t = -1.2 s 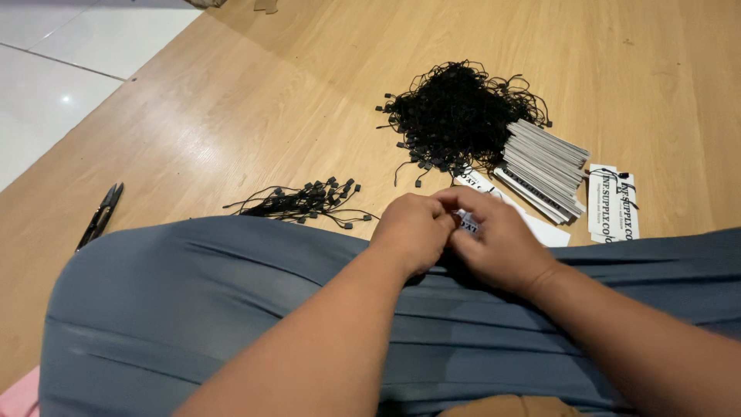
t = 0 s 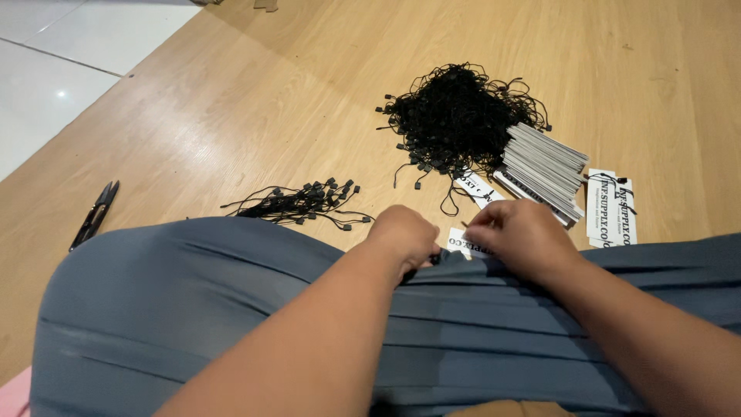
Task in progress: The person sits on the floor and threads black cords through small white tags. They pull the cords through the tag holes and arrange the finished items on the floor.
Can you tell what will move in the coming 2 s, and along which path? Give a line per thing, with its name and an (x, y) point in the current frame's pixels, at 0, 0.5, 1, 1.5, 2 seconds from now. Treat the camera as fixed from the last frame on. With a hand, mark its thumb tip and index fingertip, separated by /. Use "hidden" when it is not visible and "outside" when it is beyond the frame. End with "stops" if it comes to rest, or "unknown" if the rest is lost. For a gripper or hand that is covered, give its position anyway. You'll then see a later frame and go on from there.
white printed tag: (465, 243) (452, 243) (454, 228) (457, 213) (454, 217)
black cord: (438, 256) (444, 251) (451, 246) (456, 194) (453, 194)
left hand: (431, 235)/(423, 241) (440, 245)/(433, 234) (441, 239)/(439, 243) (457, 227)/(446, 229) (436, 201)/(433, 193)
right hand: (472, 233)/(474, 229) (463, 249)/(459, 246) (457, 248)/(455, 245) (462, 201)/(462, 199) (464, 183)/(462, 179)

